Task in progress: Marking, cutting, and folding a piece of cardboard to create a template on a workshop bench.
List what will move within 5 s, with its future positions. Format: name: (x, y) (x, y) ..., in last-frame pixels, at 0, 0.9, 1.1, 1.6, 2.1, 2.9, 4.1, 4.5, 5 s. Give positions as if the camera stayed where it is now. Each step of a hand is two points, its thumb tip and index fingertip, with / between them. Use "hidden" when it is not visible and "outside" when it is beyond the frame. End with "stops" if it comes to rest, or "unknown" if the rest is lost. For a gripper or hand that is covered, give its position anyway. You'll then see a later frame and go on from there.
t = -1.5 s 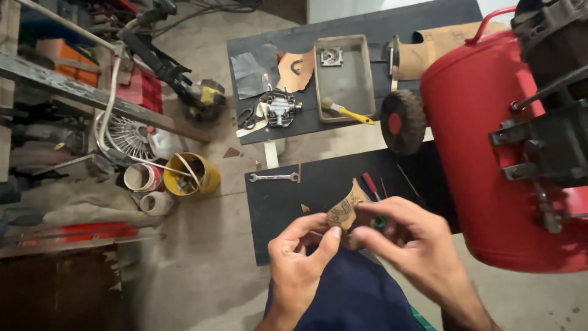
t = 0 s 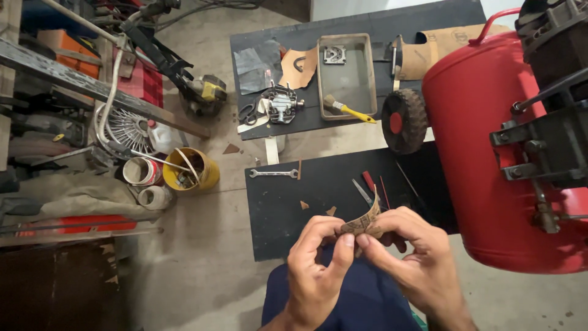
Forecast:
brown cardboard template with center hole: (360, 222) (353, 218) (357, 219) (325, 204) (321, 198) (346, 189) (299, 202) (325, 199) (338, 199)
green-handled scissors: (367, 199) (367, 199) (367, 199) (367, 199) (367, 199) (367, 199) (367, 199) (367, 199) (398, 201)
left hand: (348, 236)/(349, 235) (355, 245)/(353, 231) (342, 235)/(345, 234) (303, 222)/(306, 211) (303, 215)/(307, 212) (330, 189)/(333, 187) (274, 196)/(288, 188) (310, 207)/(309, 185) (324, 214)/(316, 190)
right hand: (359, 241)/(361, 238) (362, 232)/(358, 234) (359, 232)/(350, 231) (359, 189)/(355, 190) (370, 209)/(337, 184) (364, 181)/(356, 181) (384, 214)/(381, 200) (379, 227)/(380, 213) (374, 217)/(379, 209)

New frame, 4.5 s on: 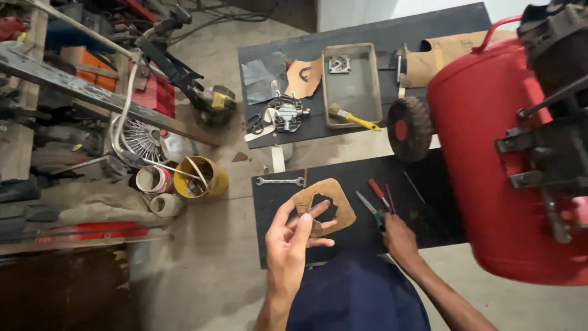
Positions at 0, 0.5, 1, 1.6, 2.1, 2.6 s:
brown cardboard template with center hole: (323, 208) (336, 208) (310, 206) (311, 202) (313, 210) (337, 233)
green-handled scissors: (373, 211) (379, 210) (423, 238) (338, 246) (347, 277) (361, 236)
left hand: (308, 216)/(308, 194) (321, 223)/(314, 199) (291, 223)/(292, 202) (294, 233)/(289, 211) (287, 229)/(286, 208) (347, 229)/(336, 180)
right hand: (385, 235)/(386, 221) (379, 225)/(385, 217) (406, 267)/(404, 243) (355, 297)/(349, 269) (408, 315)/(376, 261) (354, 240)/(368, 213)

